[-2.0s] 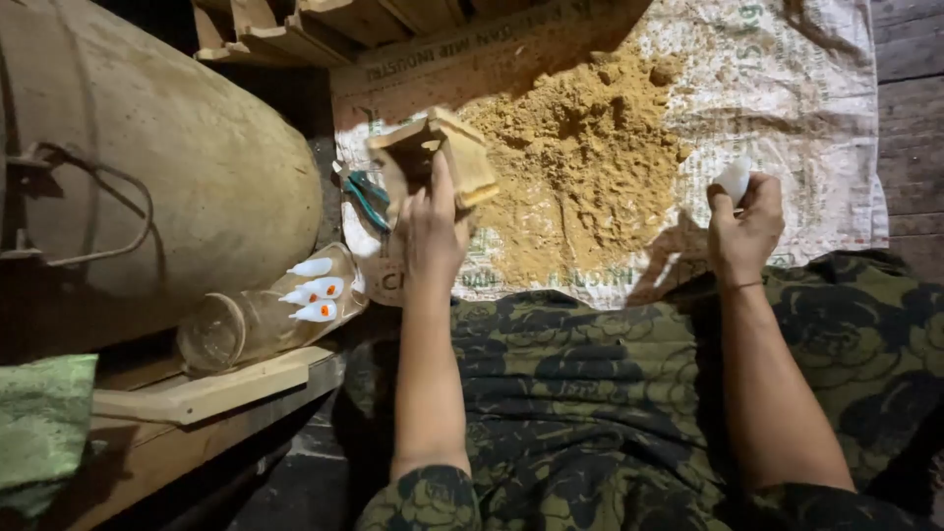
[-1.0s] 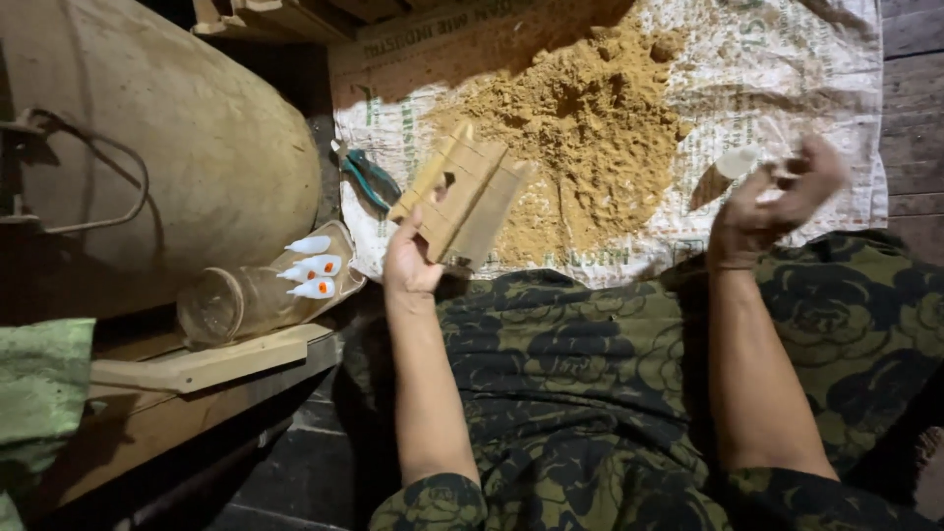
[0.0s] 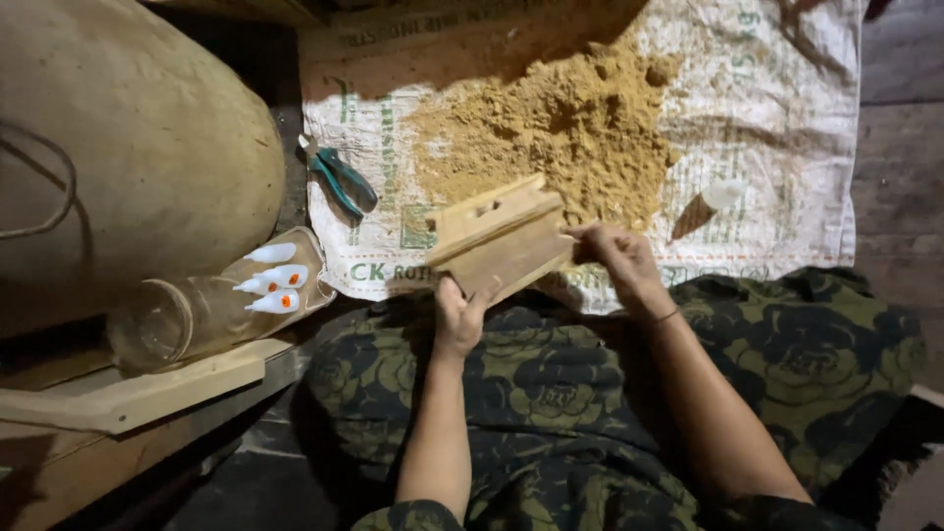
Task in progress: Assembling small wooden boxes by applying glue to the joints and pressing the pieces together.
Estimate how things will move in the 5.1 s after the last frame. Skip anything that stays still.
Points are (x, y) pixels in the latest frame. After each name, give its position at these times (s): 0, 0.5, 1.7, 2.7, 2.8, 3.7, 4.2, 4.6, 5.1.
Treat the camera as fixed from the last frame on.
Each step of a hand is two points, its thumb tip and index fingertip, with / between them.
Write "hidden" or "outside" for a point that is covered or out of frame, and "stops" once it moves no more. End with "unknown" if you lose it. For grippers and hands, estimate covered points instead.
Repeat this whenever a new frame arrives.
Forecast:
small wooden box: (501, 240) (490, 242) (500, 228) (503, 226) (507, 226) (499, 223) (494, 221) (493, 220) (501, 219)
left hand: (507, 277)/(495, 263) (492, 282)/(468, 243) (498, 277)/(471, 240) (505, 271)/(480, 231) (504, 277)/(482, 246) (498, 275)/(474, 246) (499, 268)/(466, 235) (497, 268)/(470, 247) (499, 270)/(471, 242)
right hand: (586, 223)/(568, 230) (595, 185)/(598, 181) (568, 238)/(568, 226) (560, 249)/(571, 228) (562, 241)/(569, 226) (546, 248)/(548, 213) (581, 233)/(540, 218) (554, 240)/(512, 237) (608, 220)/(614, 228)

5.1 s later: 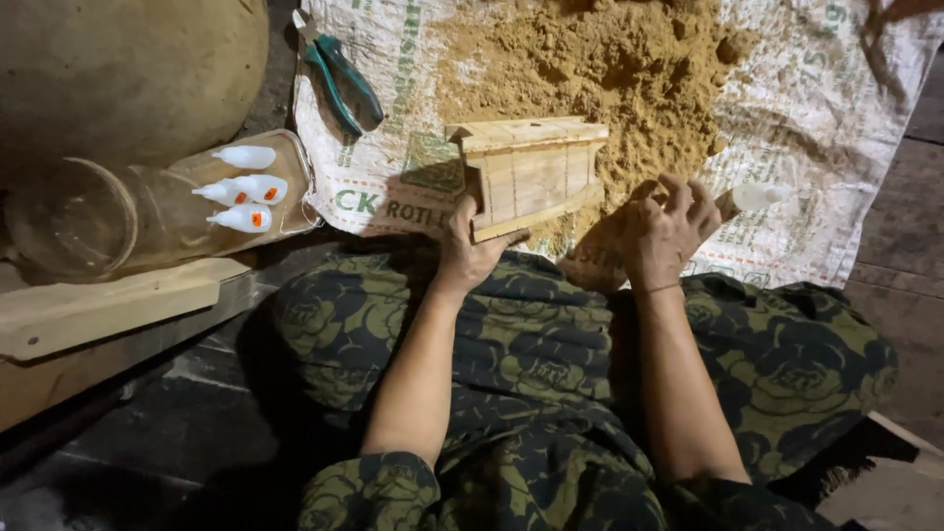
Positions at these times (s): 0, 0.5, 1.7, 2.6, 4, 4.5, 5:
small wooden box: (531, 176) (535, 180) (535, 172) (545, 169) (555, 166) (556, 166) (541, 156)
left hand: (516, 232)/(491, 195) (534, 227)/(509, 199) (534, 220)/(500, 195) (522, 205)/(507, 188) (541, 221)/(513, 198) (530, 208)/(522, 186) (535, 210)/(506, 180)
right hand: (635, 201)/(639, 210) (583, 197)/(570, 195) (625, 194)/(632, 206) (557, 226)/(532, 216) (642, 185)/(641, 190) (517, 232)/(514, 213) (653, 165)/(661, 157)

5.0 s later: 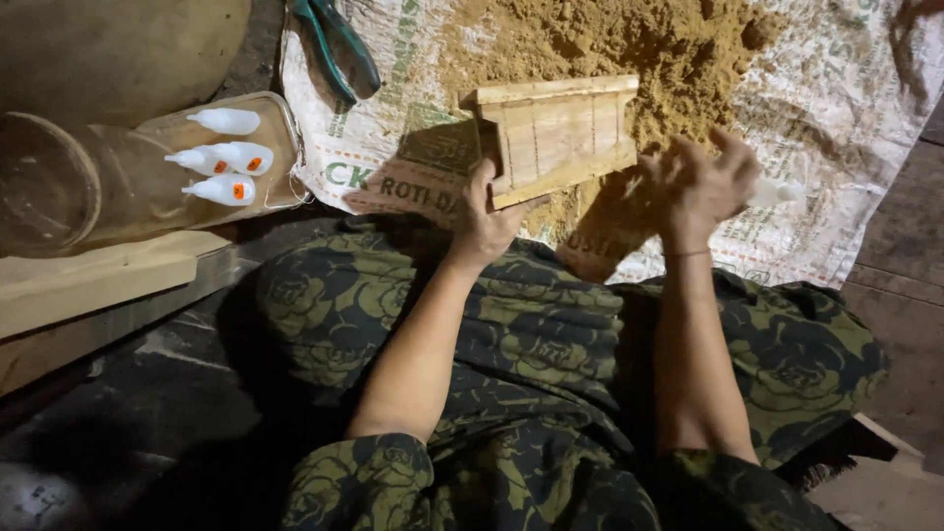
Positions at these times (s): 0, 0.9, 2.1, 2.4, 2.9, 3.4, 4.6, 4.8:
small wooden box: (555, 137) (572, 144) (575, 146) (564, 144) (566, 146) stops
left hand: (544, 195)/(515, 161) (539, 236)/(529, 176) (535, 210)/(534, 188) (561, 198)/(546, 174) (554, 207)/(537, 181) (550, 204)/(535, 169) (536, 204)/(533, 195) (544, 194)/(531, 179)
right hand: (667, 152)/(677, 143) (500, 236)/(508, 197) (550, 231)/(556, 196) (550, 229)/(568, 186) (593, 213)/(610, 184) (581, 207)/(612, 171) (513, 239)/(517, 201) (586, 206)/(590, 196)

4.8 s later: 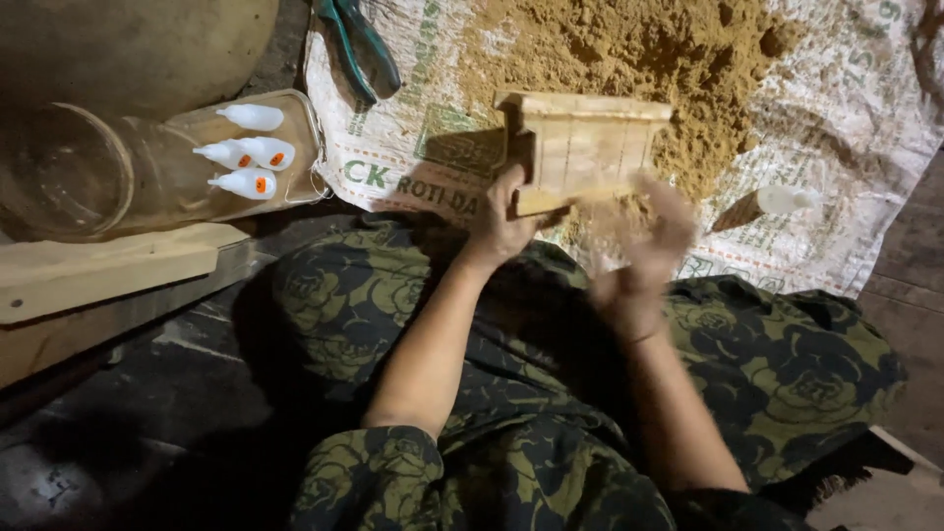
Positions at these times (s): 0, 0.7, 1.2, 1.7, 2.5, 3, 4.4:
left hand: (555, 196)/(543, 180) (555, 218)/(546, 178) (550, 224)/(546, 190) (540, 218)/(529, 182) (533, 225)/(535, 186) (537, 218)/(530, 179) (551, 218)/(542, 181)
right hand: (598, 206)/(602, 196) (681, 196)/(681, 201) (653, 201)/(671, 185) (651, 194)/(653, 195) (660, 201)/(672, 178) (634, 206)/(637, 204) (655, 209)/(683, 181)

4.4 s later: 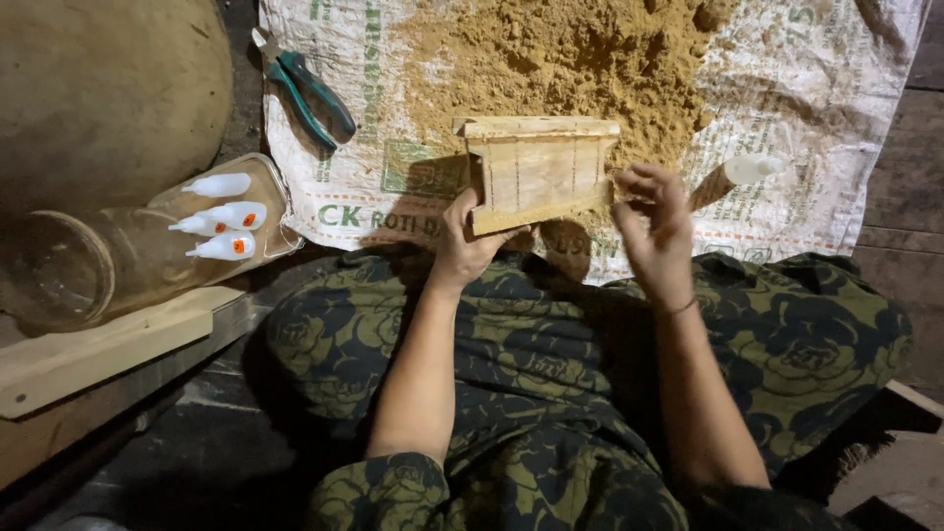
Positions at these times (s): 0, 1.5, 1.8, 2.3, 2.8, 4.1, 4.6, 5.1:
left hand: (518, 227)/(502, 193) (520, 228)/(510, 201) (536, 224)/(529, 195) (520, 218)/(498, 198) (520, 230)/(519, 214) (526, 224)/(509, 196) (528, 223)/(510, 188) (531, 231)/(522, 196)
right hand: (611, 203)/(631, 171) (526, 224)/(503, 226) (496, 199)/(513, 161) (624, 198)/(622, 201) (535, 224)/(539, 231) (629, 205)/(628, 209) (589, 213)/(562, 211) (573, 208)/(598, 185)

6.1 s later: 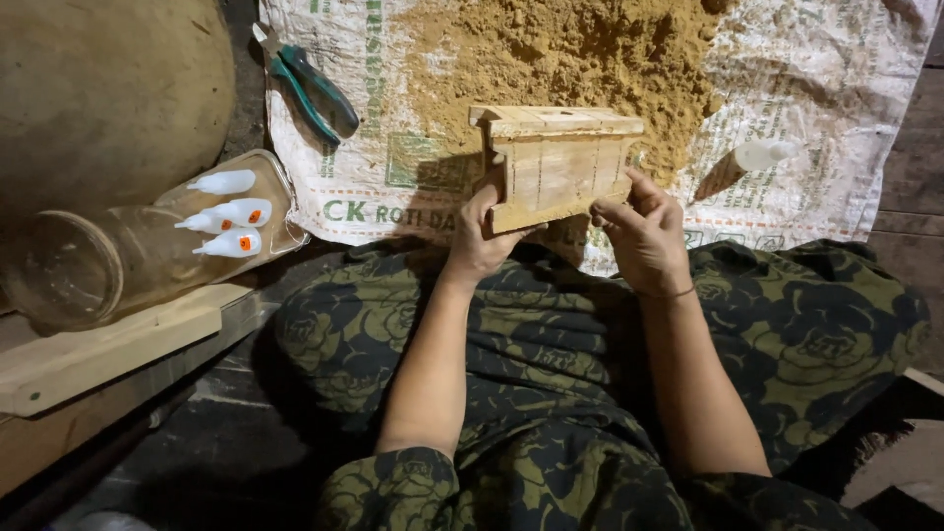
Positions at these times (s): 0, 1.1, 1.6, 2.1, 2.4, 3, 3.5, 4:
small wooden box: (558, 164) (559, 166) (561, 167) (555, 153) (561, 147) (572, 149) stops
white plastic glue bottle: (761, 155) (761, 155) (761, 155) (759, 158) (730, 185) (552, 247) (539, 251) (532, 253)
left hand: (530, 225)/(521, 190) (540, 223)/(526, 184) (542, 223)/(529, 189) (543, 210)/(524, 177) (549, 206)/(527, 174) (535, 209)/(525, 178) (536, 209)/(532, 188) (519, 210)/(533, 193)
right hand: (594, 207)/(613, 169) (613, 206)/(589, 185) (617, 216)/(600, 229) (731, 151)/(768, 144) (726, 189)/(721, 180) (550, 247)/(557, 235) (544, 250)/(543, 242) (542, 254)/(532, 246)

